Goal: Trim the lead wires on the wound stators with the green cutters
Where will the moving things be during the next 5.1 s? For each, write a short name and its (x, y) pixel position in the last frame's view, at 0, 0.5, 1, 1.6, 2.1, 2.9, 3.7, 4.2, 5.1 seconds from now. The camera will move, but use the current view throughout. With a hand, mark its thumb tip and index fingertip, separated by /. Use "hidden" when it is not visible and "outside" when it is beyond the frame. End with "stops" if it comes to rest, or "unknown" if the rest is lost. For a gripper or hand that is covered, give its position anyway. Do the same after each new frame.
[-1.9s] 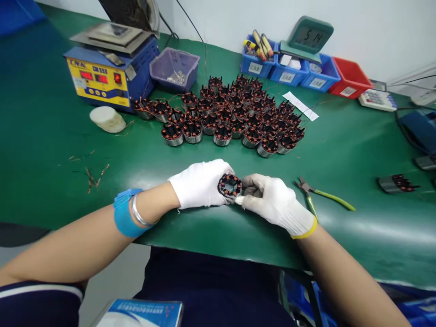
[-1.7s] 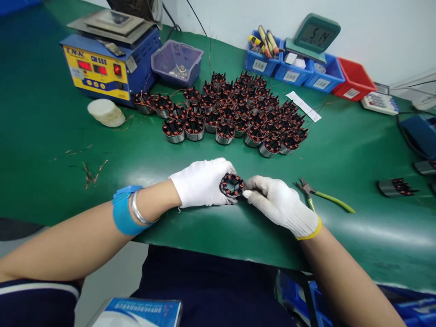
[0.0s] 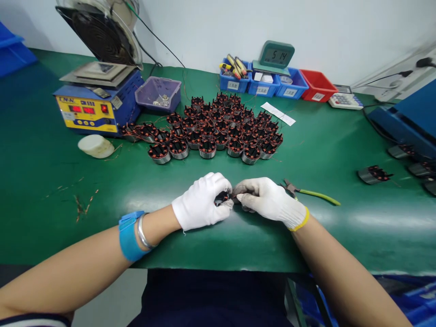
left hand: (228, 202)/(227, 196) (227, 200)/(227, 197) (227, 200)/(227, 198) (226, 203)/(228, 199) (229, 205)/(230, 194) (226, 199)/(229, 176) (234, 204)/(231, 174) (227, 177)/(228, 209) (234, 219)/(222, 206)
right hand: (240, 197)/(232, 198) (239, 196)/(234, 197) (234, 190)/(234, 189) (235, 210)/(236, 208) (223, 204)/(231, 211) (233, 198)/(237, 203) (238, 195)/(240, 201) (236, 202)/(239, 203) (234, 200)/(231, 203)

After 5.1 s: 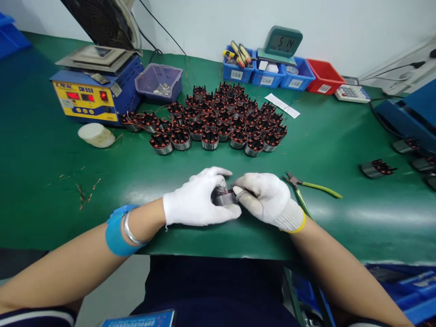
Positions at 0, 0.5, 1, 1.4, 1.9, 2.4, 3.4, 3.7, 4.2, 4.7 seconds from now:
copper-wound stator: (225, 196) (218, 187) (213, 184) (210, 181) (209, 180) (212, 180) (211, 180) (210, 181) (203, 186) (342, 170)
green-handled cutters: (301, 188) (301, 188) (301, 191) (300, 193) (285, 188) (274, 193) (239, 210) (242, 211) (250, 210) (250, 210)
left hand: (238, 209)/(225, 197) (226, 196)/(220, 192) (217, 191)/(216, 177) (216, 185)/(214, 179) (218, 180)/(217, 182) (222, 179)/(220, 182) (220, 180)/(220, 182) (218, 184)/(218, 180) (198, 139)/(199, 143) (212, 148)/(208, 146)
right hand: (237, 191)/(234, 194) (240, 197)/(241, 156) (271, 173)/(265, 169) (301, 211)/(318, 189) (287, 201)/(293, 181) unknown

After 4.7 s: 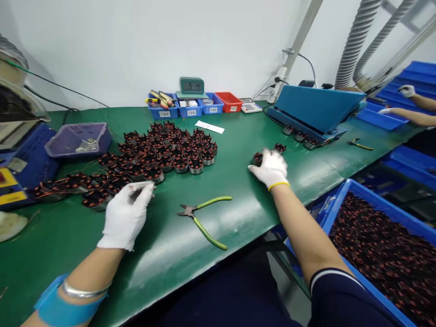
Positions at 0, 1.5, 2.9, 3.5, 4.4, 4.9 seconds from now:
copper-wound stator: (258, 160) (269, 154) stops
copper-wound stator: (97, 199) (95, 202) (173, 217) (178, 218) (173, 212) (173, 220)
left hand: (153, 185)/(151, 184) (115, 209)/(93, 196) (182, 223)/(174, 192) (182, 225)/(174, 187) (187, 218)/(166, 181) (187, 229)/(163, 177)
right hand: (250, 167)/(260, 154) (214, 190)/(207, 176) (195, 214)/(182, 204) (187, 205)/(189, 198) (183, 201)/(177, 189) (191, 206)/(181, 190)

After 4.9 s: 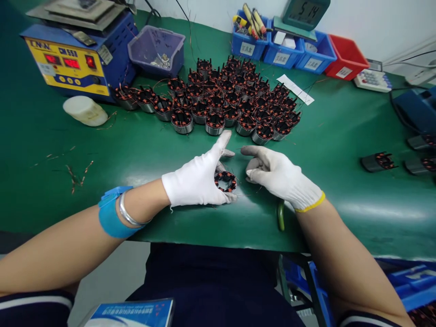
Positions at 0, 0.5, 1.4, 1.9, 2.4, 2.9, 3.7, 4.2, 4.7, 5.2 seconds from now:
copper-wound stator: (225, 182) (225, 182) (225, 183) (258, 181) (240, 180) (234, 184) (232, 186) (229, 182) (231, 186) (229, 187)
left hand: (234, 198)/(230, 127) (231, 200)/(234, 133) (228, 197)/(238, 140) (241, 204)/(240, 148) (249, 196)/(235, 171) (224, 184)/(224, 181) (244, 200)/(234, 175) (241, 193)/(239, 173) (232, 190)/(236, 183) (231, 189)/(235, 184)
right hand: (246, 176)/(238, 152) (256, 185)/(245, 170) (240, 190)/(233, 177) (281, 175)/(280, 144) (257, 194)/(247, 168) (252, 188)/(239, 169) (254, 193)/(248, 183) (256, 189)/(252, 190) (251, 175)/(249, 176) (244, 192)/(241, 194)

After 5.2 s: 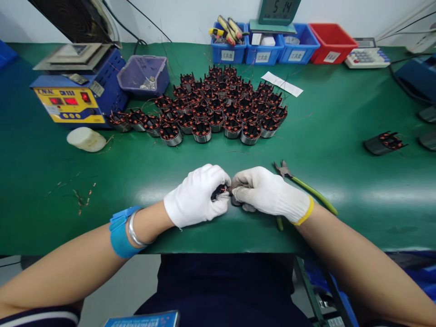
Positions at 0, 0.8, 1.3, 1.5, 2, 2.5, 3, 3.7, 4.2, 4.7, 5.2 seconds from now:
copper-wound stator: (220, 192) (218, 189) (219, 191) (221, 191) (224, 190) (219, 190) (214, 189) (222, 188) (213, 179) (212, 186) (216, 180)
left hand: (222, 193)/(226, 187) (217, 193)/(223, 187) (219, 196)/(222, 191) (219, 196)/(223, 190) (222, 195)/(224, 191) (218, 199)/(224, 188) (211, 168)/(218, 152) (212, 213)/(207, 208) (215, 209)/(220, 187) (217, 190)/(222, 164) (225, 190)/(220, 165)
right hand: (236, 195)/(234, 197) (229, 192)/(226, 193) (233, 199)/(234, 198) (229, 189)/(238, 195) (226, 190)/(230, 189) (218, 197)/(225, 203) (226, 188)/(228, 194) (242, 178)/(238, 183) (234, 181)/(234, 185) (232, 181)/(231, 186) (237, 177)/(228, 174)

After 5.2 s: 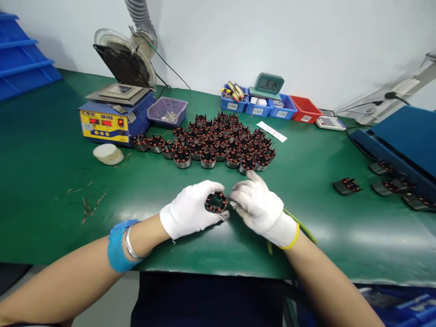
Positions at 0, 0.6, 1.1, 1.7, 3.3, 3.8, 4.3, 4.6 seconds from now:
copper-wound stator: (216, 203) (218, 198) hidden hidden hidden (341, 190) stops
green-handled cutters: (290, 218) (277, 219) (278, 212) (230, 224) (233, 218) stops
left hand: (226, 211)/(223, 190) (212, 203)/(209, 201) (211, 195)/(209, 197) (213, 195)/(212, 194) (204, 165)/(197, 153) (206, 168)/(197, 153) (200, 167)/(190, 154) (192, 166)/(183, 158)
right hand: (236, 201)/(229, 198) (270, 239)/(285, 212) (280, 224)/(281, 203) (227, 244)/(220, 207) (288, 187)/(305, 170) unknown

